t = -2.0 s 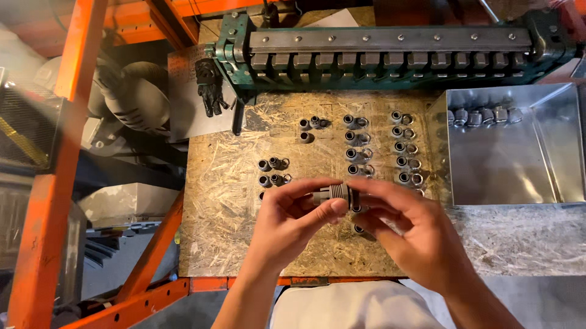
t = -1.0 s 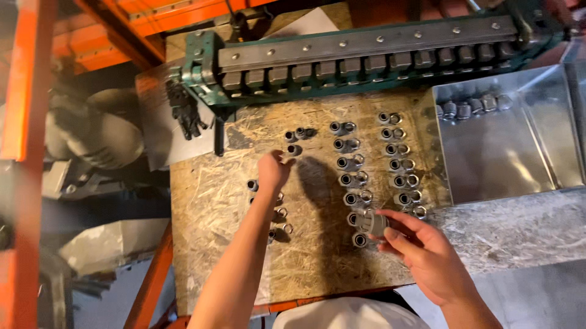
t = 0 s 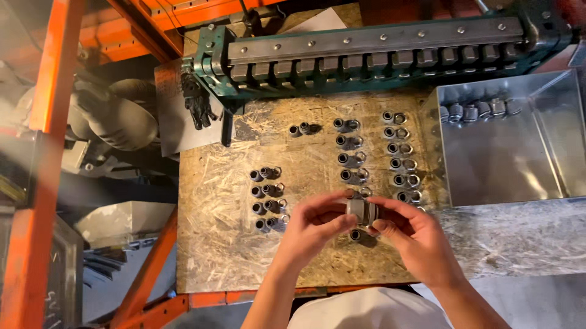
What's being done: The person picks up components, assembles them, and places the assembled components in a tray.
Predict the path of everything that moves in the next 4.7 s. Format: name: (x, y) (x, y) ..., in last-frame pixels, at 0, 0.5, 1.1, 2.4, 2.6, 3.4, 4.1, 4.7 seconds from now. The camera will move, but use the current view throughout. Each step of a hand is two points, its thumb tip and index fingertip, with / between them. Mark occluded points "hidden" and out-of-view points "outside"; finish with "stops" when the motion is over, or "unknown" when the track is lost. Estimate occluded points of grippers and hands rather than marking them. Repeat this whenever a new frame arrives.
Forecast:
gray threaded cable gland body: (369, 213) (420, 224) (461, 223) (485, 216) (499, 215) (480, 216) (529, 118) (513, 113)
gray domed cap nut: (356, 211) (417, 231) (470, 229) (497, 219) (512, 219) (493, 220) (535, 113) (515, 106)
left hand: (350, 219)/(351, 194) (410, 245)/(405, 215) (464, 228)/(450, 206) (492, 219)/(474, 203) (488, 232)/(505, 196) (468, 229)/(484, 212) (447, 210)/(441, 200) (399, 216)/(398, 216)
right hand: (377, 223)/(371, 201) (425, 232)/(414, 209) (463, 228)/(453, 205) (483, 223)/(475, 199) (493, 220)/(481, 194) (479, 221)/(456, 202) (525, 121)/(531, 114) (508, 112)/(521, 107)

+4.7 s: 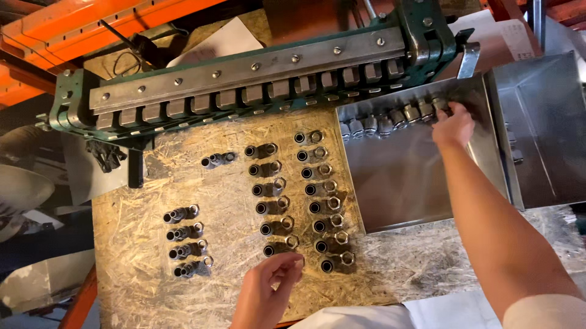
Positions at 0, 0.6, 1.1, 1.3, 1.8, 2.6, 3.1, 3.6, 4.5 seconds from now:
gray threaded cable gland body: (216, 159) (216, 155) (181, 205) (134, 258) (97, 275) (125, 272) (143, 296) (123, 319) (108, 326)
thin metal lock nut: (229, 157) (229, 157) (229, 157) (229, 157) (225, 157) (145, 271) (152, 302) (162, 301) (134, 316)
left hand: (299, 263)/(304, 259) (224, 162)/(216, 143) (193, 208)/(193, 192) (157, 261)/(162, 243) (125, 276)/(136, 256) (160, 268)/(169, 245) (174, 288)/(189, 264) (166, 315)/(171, 281) (166, 316)/(154, 290)
right hand: (438, 110)/(450, 103) (473, 224)/(474, 210) (239, 178)/(239, 175) (254, 154)/(249, 149) (238, 164)/(244, 159) (186, 275)/(176, 254) (198, 301)/(181, 274) (190, 292)/(193, 263) (180, 276)/(195, 294)

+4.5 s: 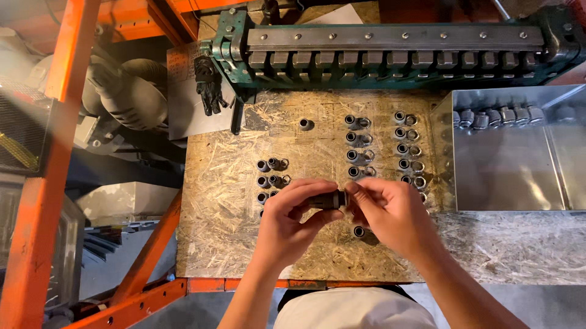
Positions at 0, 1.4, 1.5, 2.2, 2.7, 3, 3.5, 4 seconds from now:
gray threaded cable gland body: (326, 199) (328, 197) (329, 197) (335, 199) (336, 202) (338, 210) (326, 221) (368, 245)
left hand: (342, 216)/(337, 191) (338, 211)/(334, 186) (341, 212)/(334, 187) (346, 210)/(343, 187) (350, 215)/(343, 192) (348, 218)/(347, 203) (330, 233)/(325, 187) (309, 137)/(302, 124)
right hand: (347, 189)/(347, 212) (366, 197)/(350, 176) (370, 198)/(362, 163) (357, 199)/(347, 190) (356, 204)/(349, 197) (352, 204)/(346, 206) (348, 220)/(335, 224) (374, 254)/(366, 240)

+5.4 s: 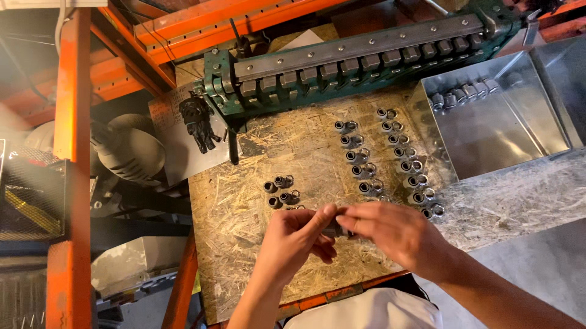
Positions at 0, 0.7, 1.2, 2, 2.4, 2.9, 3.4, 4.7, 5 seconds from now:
gray threaded cable gland body: (344, 226) (359, 219) (361, 231) (376, 228) (373, 233) (370, 245) (379, 244) (439, 174) (441, 139)
gray domed cap nut: (331, 226) (343, 219) (346, 231) (358, 228) (358, 235) (356, 246) (366, 244) (436, 170) (439, 138)
left hand: (331, 208)/(336, 234) (333, 240)/(336, 200) (330, 221)/(346, 233) (351, 263)/(350, 201) (357, 262)/(342, 190) (352, 246)/(356, 232) (361, 249)/(365, 232) (432, 182)/(414, 169) (412, 204)/(398, 194)
right hand: (363, 232)/(339, 223) (360, 231)/(352, 203) (366, 242)/(356, 216) (379, 241)/(370, 212) (389, 249)/(372, 214) (378, 260)/(368, 229) (389, 254)/(375, 230) (447, 188)/(428, 165) (435, 135)/(438, 137)

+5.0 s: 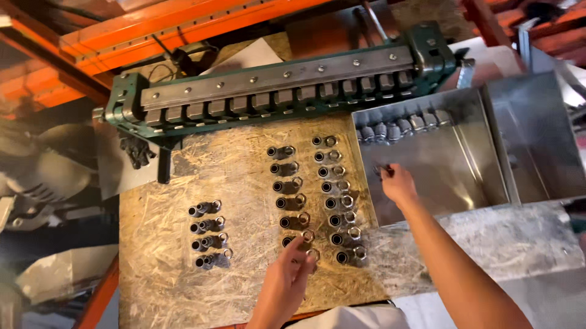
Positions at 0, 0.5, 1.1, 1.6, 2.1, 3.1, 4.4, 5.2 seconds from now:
gray domed cap nut: (383, 171) (370, 156) hidden hidden hidden hidden hidden hidden
gray threaded cable gland body: (209, 260) (209, 260) (209, 260) (217, 258) (183, 267) (167, 287) (156, 299) (156, 298)
thin metal lock nut: (227, 253) (227, 253) (227, 253) (241, 247) (239, 248) (178, 287) (183, 290) (195, 281)
left hand: (313, 259)/(309, 241) (293, 309)/(287, 299) (223, 260)/(215, 254) (231, 260)/(233, 251) (210, 263)/(204, 249) (201, 267)/(208, 261) (198, 286)/(199, 262) (196, 285)/(196, 258)
right hand: (380, 168)/(387, 167) (363, 149)/(368, 150) (302, 227)/(304, 222) (247, 248)/(248, 238) (240, 257)/(247, 243) (201, 296)/(192, 270) (198, 295)/(189, 272) (202, 276)/(208, 299)

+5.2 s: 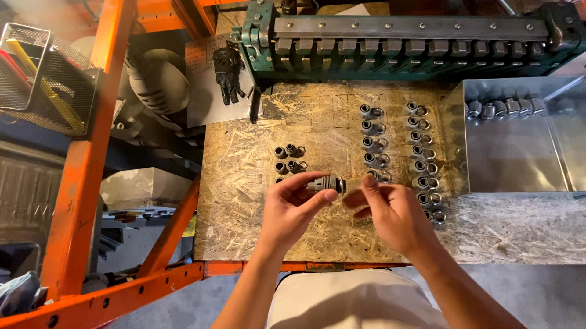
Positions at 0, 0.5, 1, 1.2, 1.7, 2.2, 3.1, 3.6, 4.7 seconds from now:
gray threaded cable gland body: (326, 185) (324, 183) (326, 184) (330, 185) (336, 201) (331, 207) (330, 222) (335, 212) (344, 195)
gray domed cap nut: hidden hidden hidden hidden (282, 197) (282, 197) (282, 197) (288, 200) (330, 194)
left hand: (333, 194)/(326, 174) (332, 193)/(325, 173) (333, 194)/(324, 172) (337, 196)/(328, 176) (342, 211)/(344, 194) (341, 213)/(327, 195) (325, 232)/(320, 212) (296, 205)/(288, 202) (332, 211)/(328, 179)
right hand: (357, 179)/(341, 210) (371, 182)/(364, 147) (354, 192)/(345, 159) (346, 197)/(340, 179) (350, 193)/(339, 190) (349, 207)/(340, 206) (337, 228)/(329, 217) (341, 217)/(340, 206) (342, 206)/(339, 185)

